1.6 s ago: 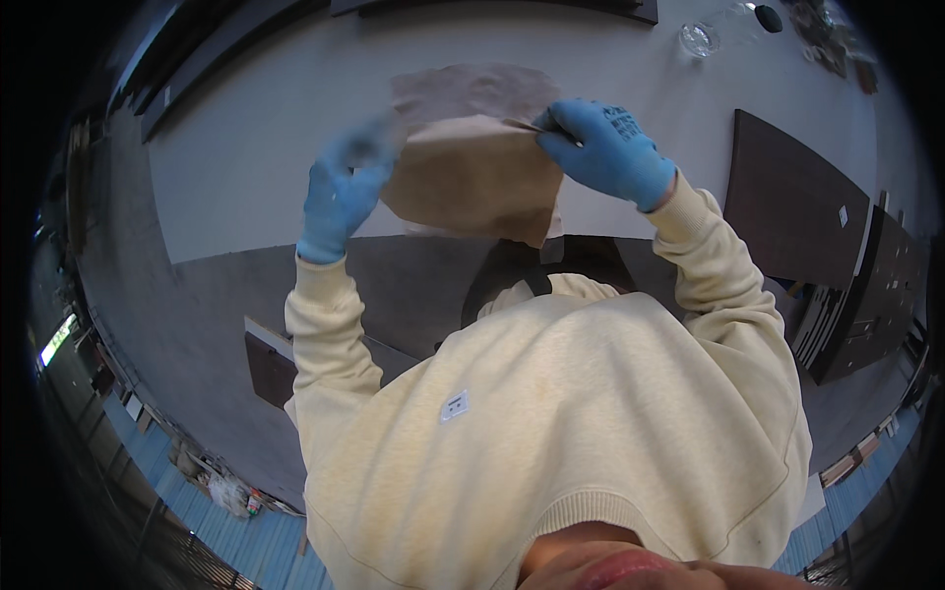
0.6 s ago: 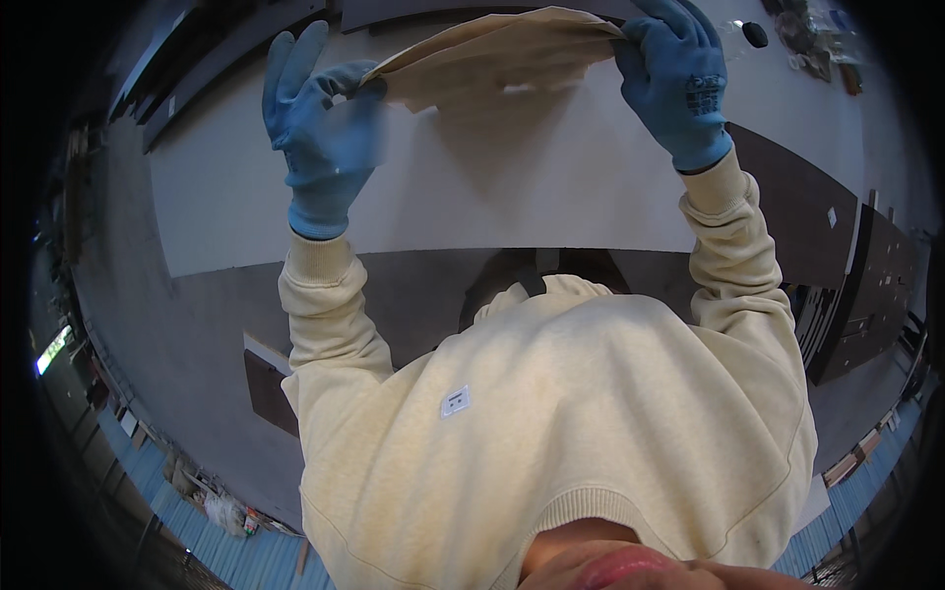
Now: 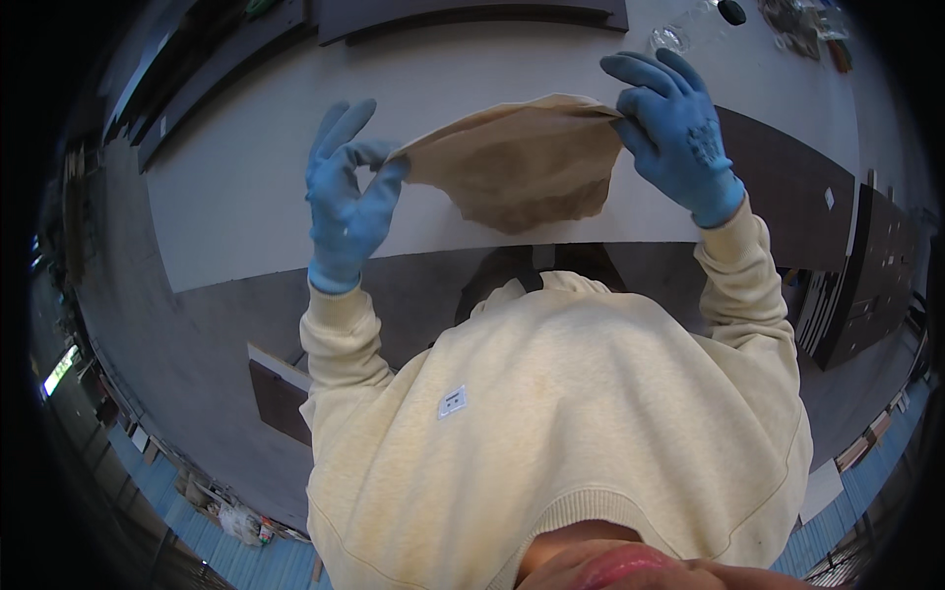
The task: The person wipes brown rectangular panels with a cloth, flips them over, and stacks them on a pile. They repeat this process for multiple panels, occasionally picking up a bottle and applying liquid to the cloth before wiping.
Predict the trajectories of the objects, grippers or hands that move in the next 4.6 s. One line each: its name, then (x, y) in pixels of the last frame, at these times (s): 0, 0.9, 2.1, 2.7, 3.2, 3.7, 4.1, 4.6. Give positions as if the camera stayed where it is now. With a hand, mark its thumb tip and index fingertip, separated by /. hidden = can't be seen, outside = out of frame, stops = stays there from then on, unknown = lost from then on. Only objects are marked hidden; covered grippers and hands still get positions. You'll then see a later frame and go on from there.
beige cloth: (514, 159) (511, 170) (567, 133) (788, 185) (795, 185) (795, 194) (815, 211) (813, 206)
clear plastic bottle with black cap: (691, 27) (691, 27) (691, 27) (691, 27) (775, 114) (798, 246) (822, 271) (824, 274)
left hand: (401, 162)/(392, 159) (448, 183)/(432, 149) (541, 143)/(548, 117) (698, 85)/(648, 28) (761, 123)/(753, 103) (790, 208)/(785, 249) (815, 234)/(809, 271) (813, 241)/(815, 274)
right hand: (623, 117)/(629, 109) (585, 166)/(601, 134) (636, 191)/(580, 170) (796, 197)/(796, 185) (806, 194)/(800, 181) (811, 219)/(802, 199) (829, 223)/(816, 206) (829, 210)/(812, 199)

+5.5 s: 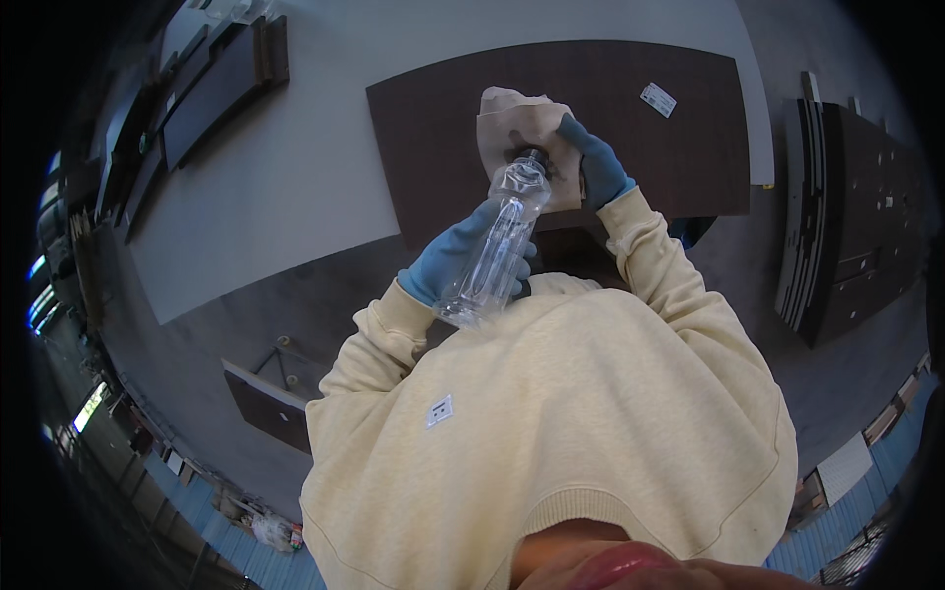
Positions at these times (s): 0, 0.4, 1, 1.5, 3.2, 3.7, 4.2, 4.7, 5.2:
beige cloth: (526, 137) (587, 72) (411, 80) (424, 211) (470, 246) (443, 234) (467, 81) (722, 65) (429, 108)
clear plastic bottle with black cap: (495, 243) (381, 125) (315, 93) stops
brown rectangular panel with white label: (569, 136) (569, 136) (569, 136) (549, 128) (552, 141) (546, 142) (558, 143) (549, 143) (581, 136)
left hand: (476, 204)/(530, 238) (390, 126)/(385, 112) (337, 135)/(317, 141) (410, 238)/(438, 221) (376, 247)/(427, 230) (385, 239)/(422, 218) (404, 236)/(425, 227) (398, 245)/(421, 233) (394, 244)/(417, 236)
right hand: (572, 116)/(530, 123) (600, 70)/(580, 65) (403, 116)/(389, 92) (427, 234)/(398, 215) (474, 277)/(442, 258) (442, 261)/(417, 254) (428, 104)/(434, 63) (698, 49)/(714, 32) (410, 145)/(396, 122)

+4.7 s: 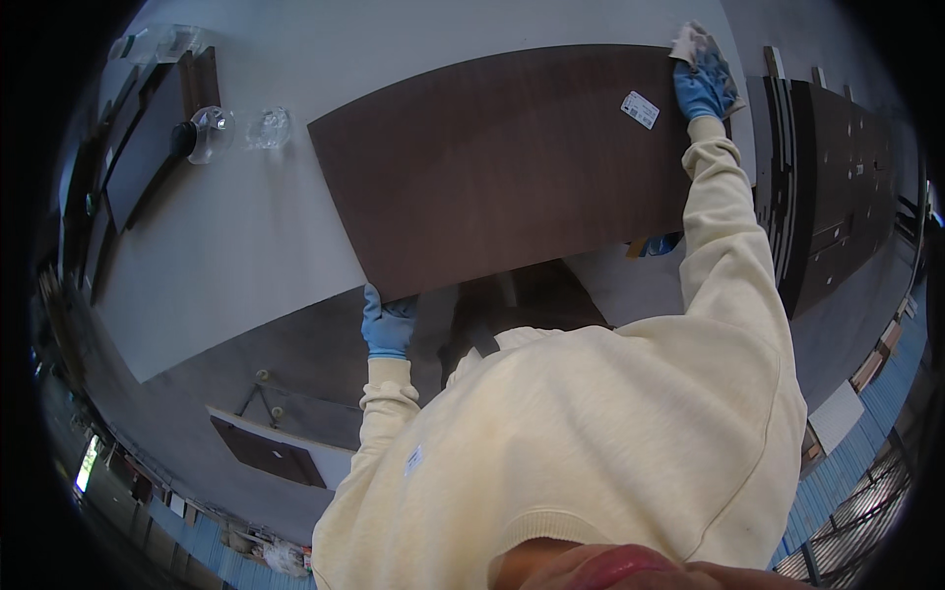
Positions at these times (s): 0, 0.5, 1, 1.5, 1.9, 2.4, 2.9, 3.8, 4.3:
beige cloth: (703, 62) (379, 138) (706, 67) (537, 76) (645, 137) (638, 166) (726, 150) (470, 266) (698, 157)
brown rectangular panel with white label: (517, 162) (557, 149) (547, 156) (554, 167) (546, 162) (555, 159) (555, 160) (529, 188) (526, 176)
left hand: (365, 290)/(387, 271) (361, 288)/(383, 274) (356, 289)/(377, 275) (357, 284)/(379, 271) (356, 284)/(378, 270) (353, 282)/(374, 270) (352, 284)/(368, 270) (340, 307)/(360, 290) (335, 306)/(351, 293)
right hand: (677, 46)/(694, 25) (363, 184)/(344, 159) (695, 78)/(704, 52) (499, 94)/(500, 62) (616, 156)/(627, 132) (613, 190)/(618, 160) (707, 170)/(715, 145) (472, 297)/(450, 275) (678, 171)/(694, 147)

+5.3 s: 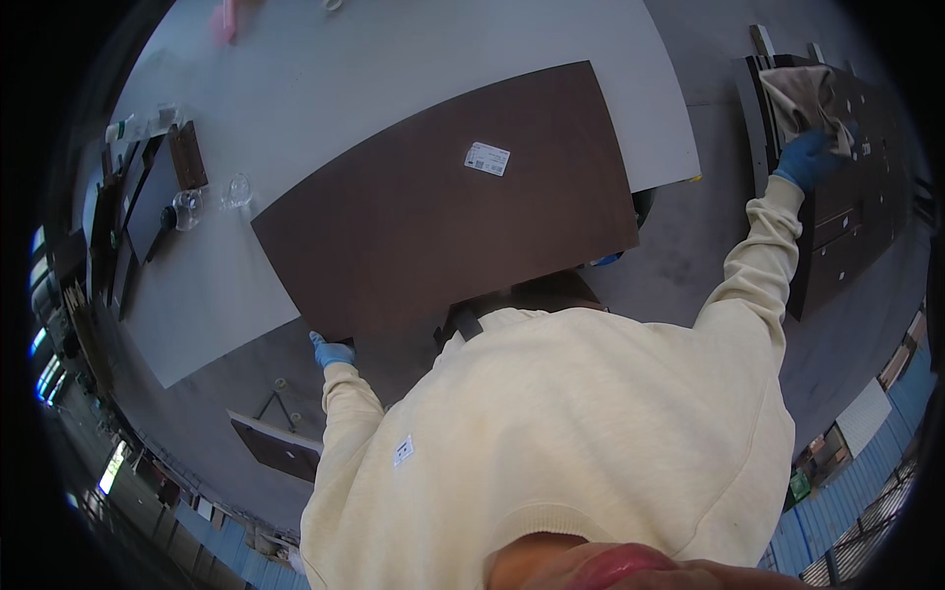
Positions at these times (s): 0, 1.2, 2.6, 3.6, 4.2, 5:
beige cloth: (805, 106) (684, 158) (636, 76) (295, 230) (326, 275) (541, 107)
brown rectangular panel with white label: (450, 204) (446, 225) (375, 199) (392, 236) (376, 246) (413, 223)
left hand: (310, 331)/(322, 320) (338, 324)/(356, 332) (255, 262)/(230, 259) (323, 323)/(344, 300) (312, 330)/(334, 309) (320, 321)/(335, 306)
right hand: (825, 127)/(835, 124) (686, 172)/(698, 156) (652, 108)/(655, 91) (303, 252)/(284, 243) (344, 295)/(319, 289) (498, 106)/(520, 83)

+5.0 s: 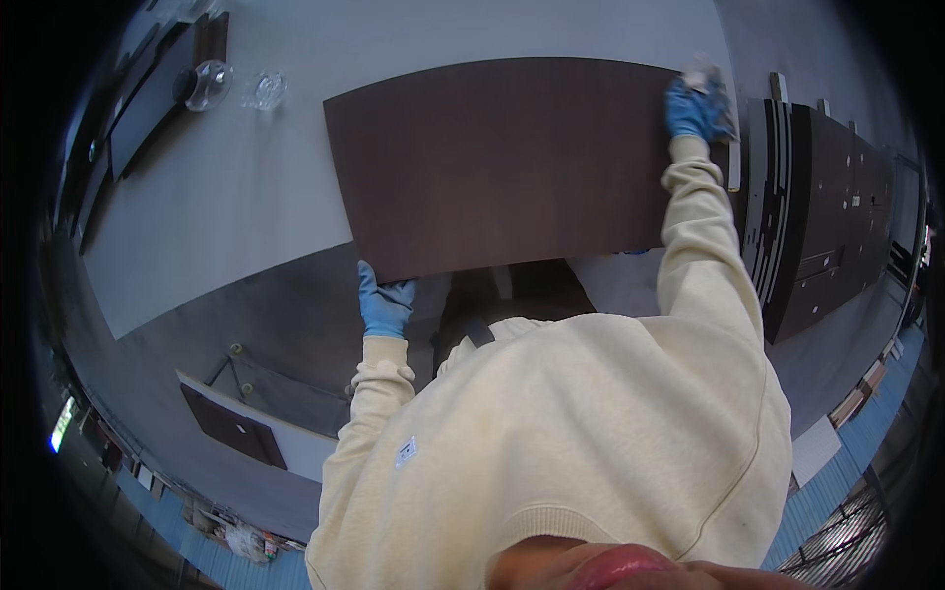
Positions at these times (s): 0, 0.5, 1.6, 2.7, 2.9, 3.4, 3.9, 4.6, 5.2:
beige cloth: (706, 91) (636, 103) (727, 217) (451, 75) (349, 76) (775, 84) (384, 22) (752, 148) (782, 84)
brown rectangular panel with white label: (517, 162) (531, 162) (544, 167) (525, 166) (537, 167) (544, 178) (535, 186) (575, 105) (555, 77)
left hand: (359, 265)/(377, 248) (353, 264)/(369, 251) (356, 257)/(373, 243) (381, 266)/(391, 254) (384, 278)/(396, 263) (385, 285)/(397, 272) (374, 278)/(386, 269) (383, 191)/(397, 196) (363, 141)/(387, 140)
right hand: (669, 73)/(687, 63) (612, 124)/(620, 92) (699, 221)/(725, 209) (419, 115)/(398, 85) (329, 101)/(316, 78) (771, 51)/(771, 59) (412, 26)/(397, 12) (752, 138)/(747, 135) (799, 83)/(791, 86)

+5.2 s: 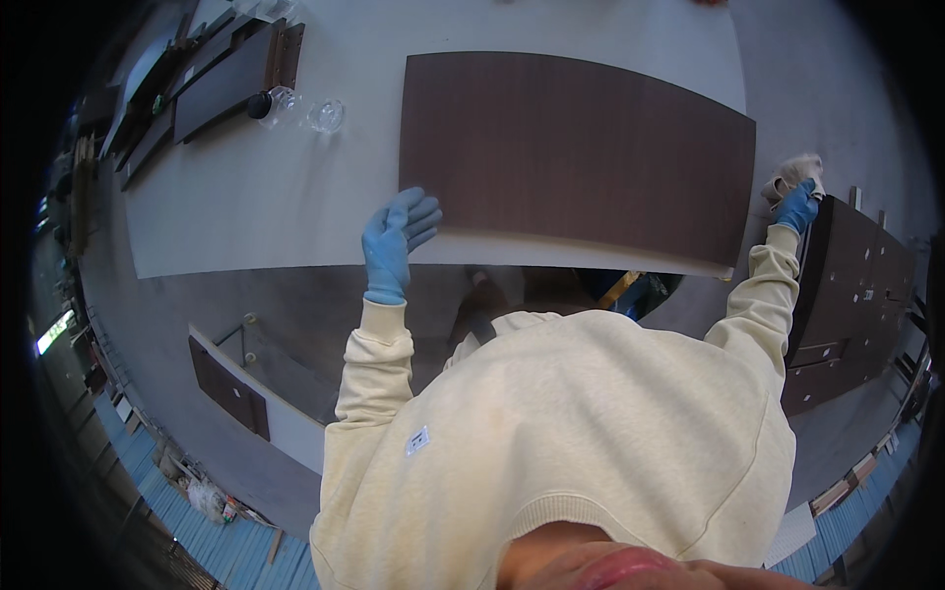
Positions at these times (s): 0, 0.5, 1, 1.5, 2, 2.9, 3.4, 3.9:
beige cloth: (794, 178) (406, 291) (350, 226) (366, 215) (366, 215) (366, 215) (366, 215) hidden
brown rectangular panel with white label: (579, 155) (579, 155) (579, 155) (591, 158) (581, 155) (598, 154) (692, 223) (633, 433)
left hand: (396, 197)/(417, 194) (451, 313)/(435, 285) (366, 313)/(348, 302) (428, 125)/(396, 122) (647, 231)/(647, 193) (417, 83)/(389, 107) (363, 39)/(384, 28) (595, 306)/(703, 273)
right hand: (810, 179)/(803, 181) (421, 249)/(413, 254) (373, 254)/(357, 217) (751, 201)/(751, 206) (739, 190)/(736, 199) (743, 197)/(736, 208) (769, 376)/(753, 352) (635, 504)/(643, 487)

